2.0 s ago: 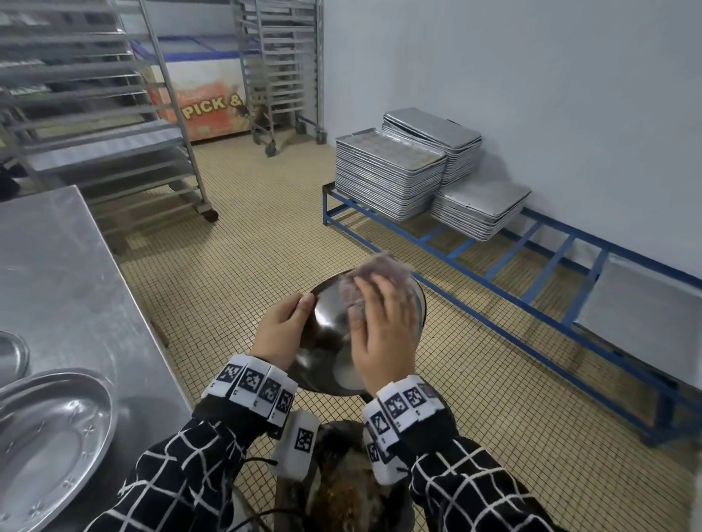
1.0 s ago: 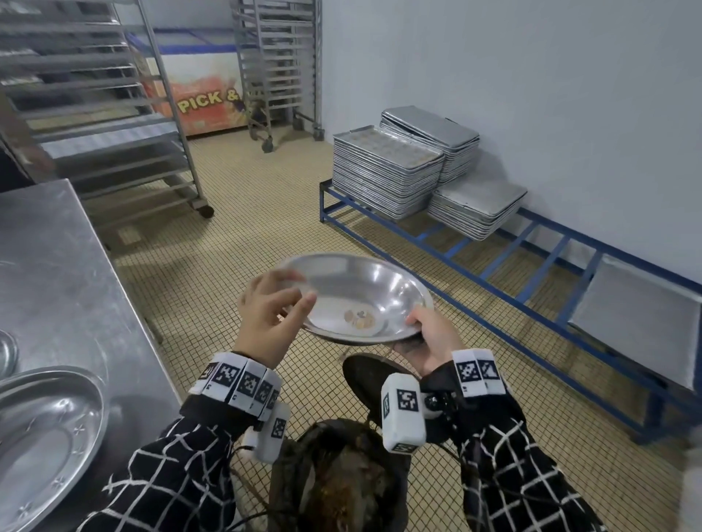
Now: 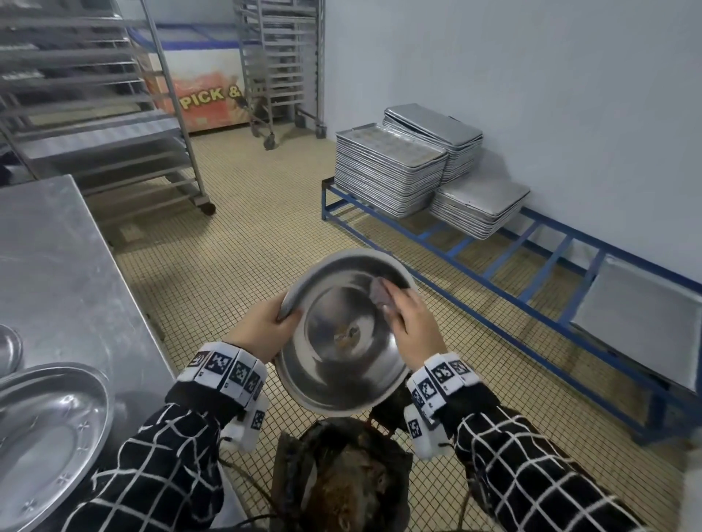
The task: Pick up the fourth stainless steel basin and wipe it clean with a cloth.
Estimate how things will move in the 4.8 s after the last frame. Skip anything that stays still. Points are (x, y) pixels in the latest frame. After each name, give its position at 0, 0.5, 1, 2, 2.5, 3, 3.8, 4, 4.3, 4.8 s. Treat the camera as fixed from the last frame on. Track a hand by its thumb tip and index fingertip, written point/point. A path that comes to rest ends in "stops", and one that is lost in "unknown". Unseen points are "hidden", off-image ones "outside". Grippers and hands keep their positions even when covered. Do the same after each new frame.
steel basin with round yellow sticker: (346, 331) (349, 289) (359, 291) (355, 253) (351, 287) (344, 264) (328, 256) (326, 258) (335, 242) (348, 298)
greyish-purple cloth: (381, 294) (329, 347) (374, 274) (357, 318) (424, 268) (426, 289) (340, 308) (369, 293) (355, 298) (425, 272)
left hand: (303, 306)/(308, 314) (295, 275)/(299, 287) (309, 284)/(322, 272) (305, 258)/(309, 245) (295, 281)/(303, 275) (315, 310)/(297, 280) (276, 265)/(279, 255) (276, 261)/(279, 251) (281, 242)/(289, 237) (292, 274)/(297, 287)
right hand: (386, 306)/(383, 279) (345, 358)/(327, 344) (386, 290)/(381, 266) (340, 341)/(338, 314) (404, 279)/(434, 256) (404, 287)/(418, 283) (318, 335)/(313, 309) (346, 320)/(339, 299) (339, 319)/(331, 303) (407, 273)/(421, 264)

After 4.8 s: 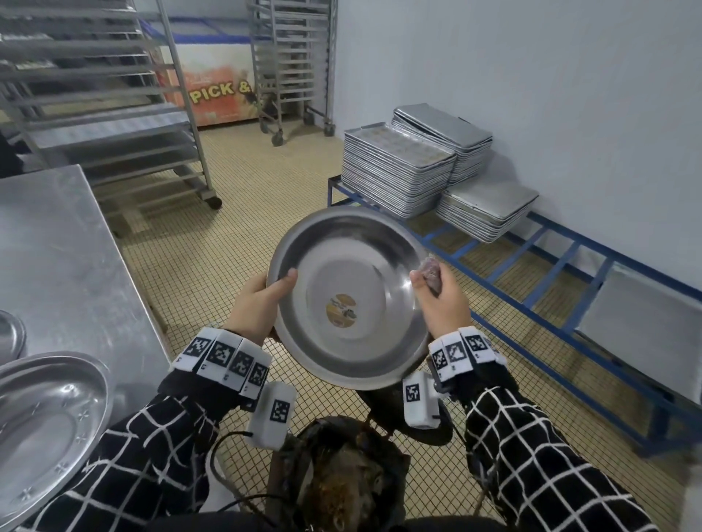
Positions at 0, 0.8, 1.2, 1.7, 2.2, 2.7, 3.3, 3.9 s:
steel basin with round yellow sticker: (351, 297) (344, 241) (325, 255) (332, 259) (344, 250) (333, 275) (332, 269) (306, 247)
greyish-purple cloth: (430, 274) (429, 289) (410, 293) (326, 313) (325, 302) (405, 266) (412, 291) (396, 283)
left hand: (296, 271)/(300, 284) (322, 297)/(316, 284) (280, 274)/(283, 268) (280, 258)/(289, 255) (293, 252)/(301, 245) (281, 268)/(292, 269) (284, 281)/(264, 247) (267, 283)/(267, 272)
right hand: (412, 274)/(426, 266) (410, 281)/(414, 288) (393, 293)/(401, 288) (314, 354)/(316, 316) (309, 335)/(307, 303) (389, 291)/(402, 262) (395, 294)/(404, 289) (383, 286)/(387, 274)

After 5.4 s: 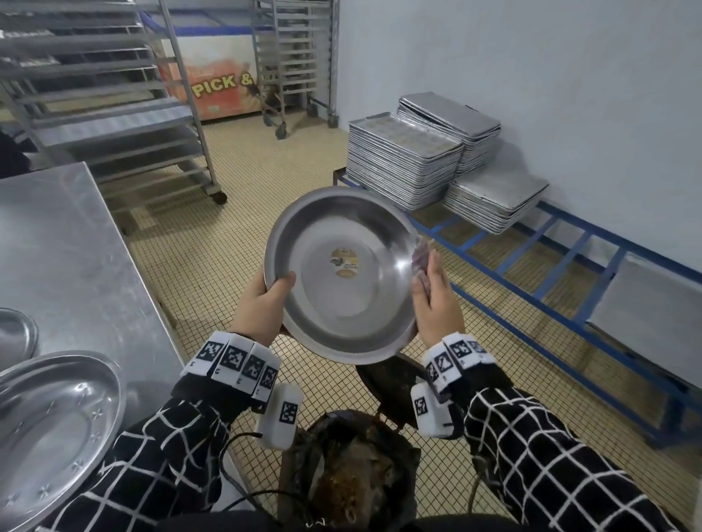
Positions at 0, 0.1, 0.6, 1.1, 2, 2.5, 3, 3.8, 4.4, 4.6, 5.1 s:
steel basin with round yellow sticker: (344, 275) (347, 283) (362, 265) (329, 261) (340, 280) (352, 304) (345, 297) (339, 295) (352, 244) (349, 264) (347, 246)
greyish-purple cloth: (421, 259) (424, 264) (444, 298) (413, 303) (359, 319) (409, 291) (428, 290) (432, 272) (441, 270) (445, 262) (435, 265)
left hand: (289, 271)/(296, 268) (292, 277)/(298, 278) (316, 291)/(305, 268) (293, 294)/(292, 285) (291, 278)/(298, 275) (303, 291)/(312, 290) (292, 294)/(296, 289) (273, 282)/(281, 285) (318, 278)/(325, 278) (284, 257)/(301, 262) (299, 270)/(313, 269)
right hand: (411, 278)/(431, 249) (416, 274)/(430, 254) (425, 295)/(429, 294) (401, 298)/(397, 307) (350, 348)/(341, 327) (400, 321)/(405, 293) (419, 296)/(421, 296) (421, 275)/(417, 279) (421, 268)/(431, 264) (430, 263)/(431, 260) (419, 264)/(423, 263)

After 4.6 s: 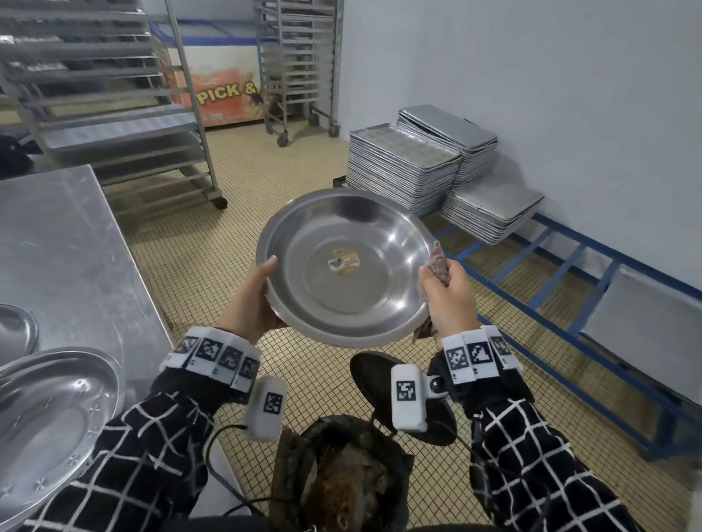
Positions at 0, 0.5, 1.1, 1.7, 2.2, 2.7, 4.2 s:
steel basin with round yellow sticker: (346, 267) (343, 250) (344, 261) (334, 264) (346, 249) (340, 310) (29, 385)
greyish-purple cloth: (438, 267) (428, 270) (427, 270) (422, 267) (416, 287) (423, 277) (180, 335)
left hand: (283, 258)/(299, 264) (297, 272)/(310, 272) (297, 266)/(300, 266) (284, 279)/(297, 280) (331, 286)/(332, 290) (276, 287)/(284, 281) outside
right hand: (423, 267)/(424, 265) (412, 268)/(416, 267) (411, 275)/(415, 268) (405, 273)/(412, 262) (398, 287)/(411, 276) (409, 286)/(405, 283) (150, 348)/(158, 349)

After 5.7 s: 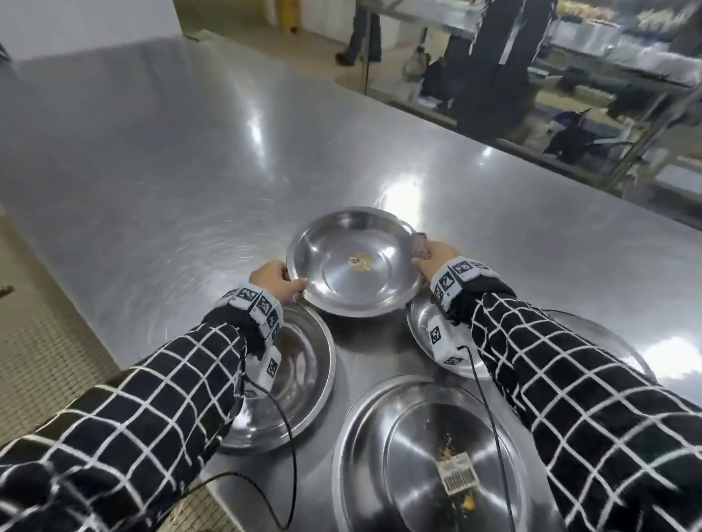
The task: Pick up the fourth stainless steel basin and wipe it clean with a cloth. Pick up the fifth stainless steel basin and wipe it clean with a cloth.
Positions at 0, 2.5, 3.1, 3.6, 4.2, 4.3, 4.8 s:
steel basin with round yellow sticker: (355, 261) (385, 283) (385, 283) (385, 283) hidden hidden hidden
greyish-purple cloth: (419, 246) (698, 411) outside outside hidden hidden hidden
smaller steel basin: hidden (506, 343) (541, 342) (632, 403) outside outside outside
left hand: (310, 282)/(294, 282) (624, 372)/(569, 386) outside/(633, 374) outside outside outside outside
right hand: (413, 262)/(417, 262) outside/(685, 400) outside outside unknown

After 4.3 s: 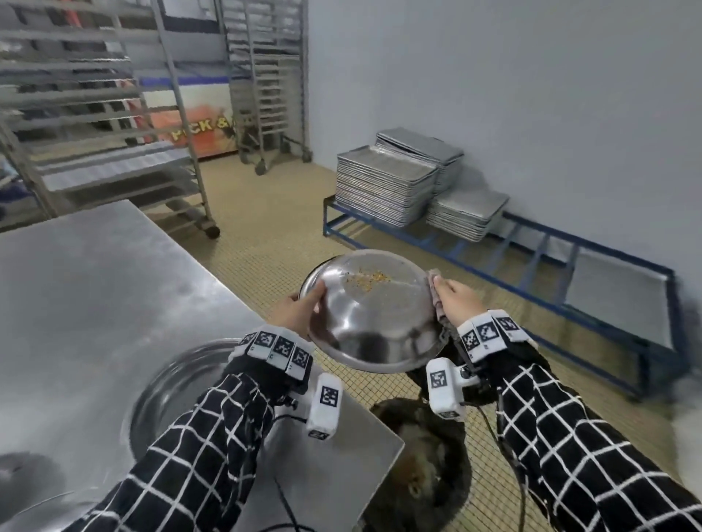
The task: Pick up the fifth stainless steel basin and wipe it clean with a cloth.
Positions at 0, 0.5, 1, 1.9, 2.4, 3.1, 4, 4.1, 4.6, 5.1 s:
greyish-purple cloth: (437, 294) (483, 296) (447, 256) (439, 264) (440, 298) (454, 250) (462, 255) (460, 252) (455, 243) (431, 253)
smaller steel basin: (373, 309) (426, 303) (414, 287) (406, 285) (402, 280) (423, 262) (429, 260) (425, 259) (429, 280) (435, 295)
left hand: (324, 282)/(323, 306) (377, 272)/(383, 297) (355, 275)/(370, 289) (369, 272)/(380, 279) (368, 268)/(378, 272) (384, 247)/(399, 252) (389, 243)/(404, 249) (389, 243)/(401, 251) (392, 251)/(401, 269) (402, 256)/(406, 267)
right hand: (437, 276)/(430, 291) (483, 288)/(475, 289) (451, 254)/(444, 247) (440, 259)/(430, 256) (447, 303)/(436, 293) (455, 259)/(455, 241) (460, 266)/(467, 246) (452, 270)/(460, 247) (457, 254)/(456, 240) (427, 268)/(419, 255)

